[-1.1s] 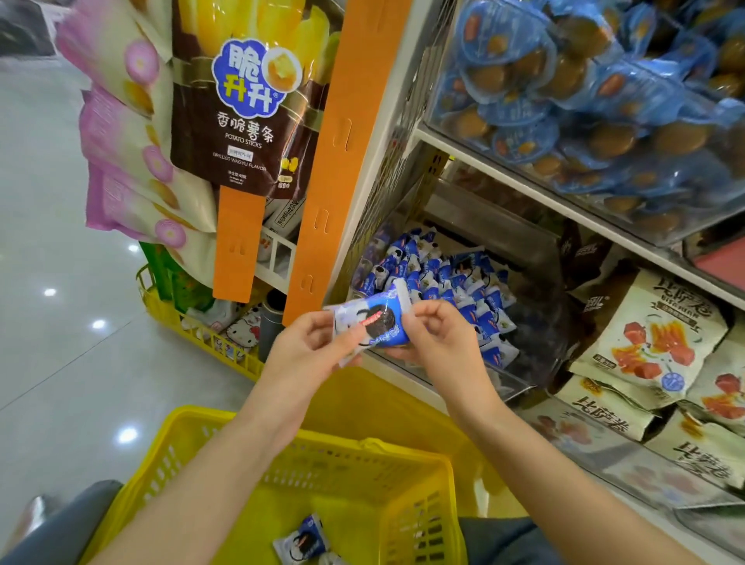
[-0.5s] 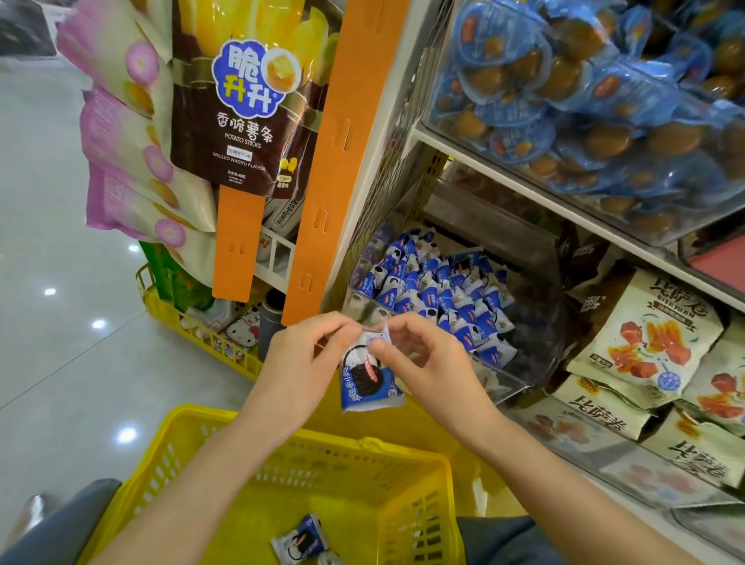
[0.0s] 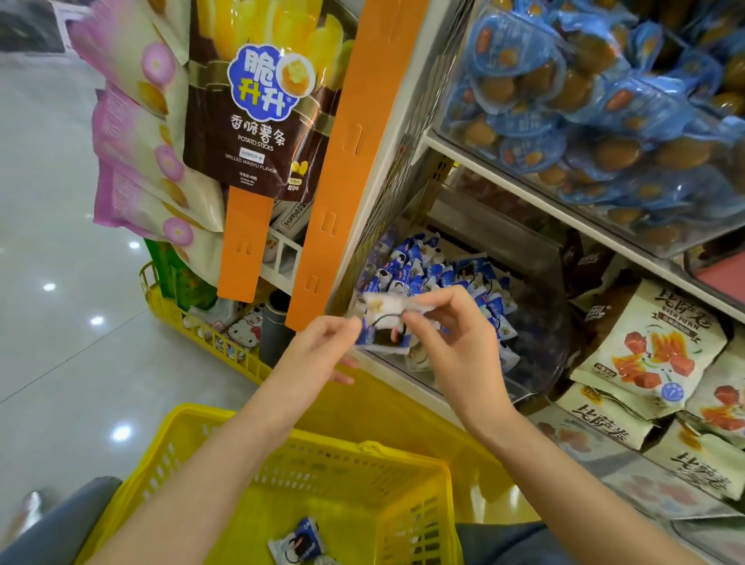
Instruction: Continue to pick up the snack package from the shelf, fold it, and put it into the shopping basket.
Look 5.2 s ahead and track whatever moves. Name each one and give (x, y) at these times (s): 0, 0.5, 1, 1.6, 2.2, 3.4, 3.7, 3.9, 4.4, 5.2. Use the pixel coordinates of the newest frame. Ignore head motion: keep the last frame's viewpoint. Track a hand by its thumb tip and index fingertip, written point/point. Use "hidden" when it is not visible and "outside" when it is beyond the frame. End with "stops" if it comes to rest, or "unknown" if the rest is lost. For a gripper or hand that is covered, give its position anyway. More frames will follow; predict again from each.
blue and white cookie packet: (385, 323) (395, 303) (413, 262) (410, 260) (424, 290) (509, 264) (498, 274) hidden hidden hidden
blue and white cookie packet: hidden hidden hidden hidden (424, 343) (402, 279) (414, 274) (416, 274) (428, 282) (430, 283)
left hand: (356, 317)/(367, 319) (403, 304)/(400, 286) (422, 263)/(414, 258) (414, 254)/(417, 242) (419, 269)/(429, 259) (393, 270)/(400, 255) (404, 274)/(408, 251) (407, 273)/(411, 251) (414, 285)/(424, 257) (429, 289)/(424, 267)
right hand: (402, 316)/(407, 306) (455, 250)/(449, 243) (491, 271)/(490, 280) (512, 249)/(508, 256) (427, 261)/(430, 292) (508, 268)/(533, 256) (496, 280)/(513, 278) (480, 248)/(490, 260) (444, 292)/(444, 277) (431, 293)/(425, 277)

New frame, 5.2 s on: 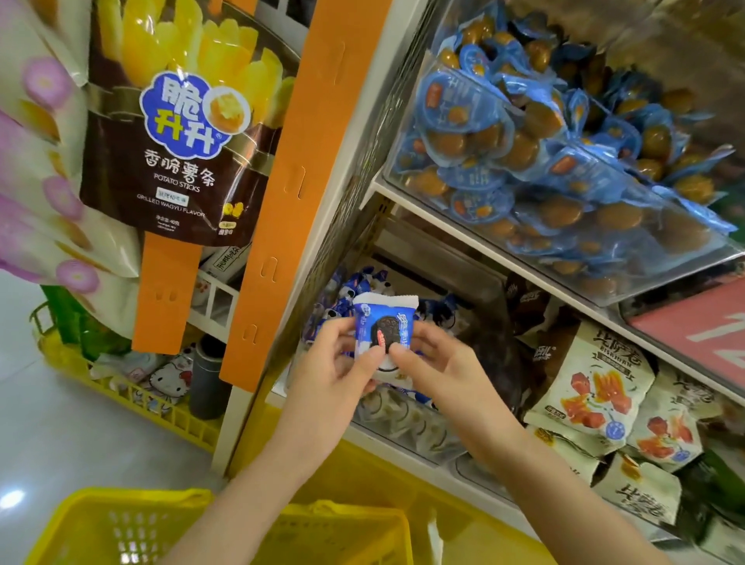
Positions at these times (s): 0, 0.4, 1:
blue and white cookie packet: (384, 334) (467, 292) (443, 307)
left hand: (383, 342)/(377, 317) (378, 361)/(384, 347) (372, 365)/(375, 358)
right hand: (385, 346)/(378, 328) (460, 290)/(471, 282) (446, 307)/(458, 303)

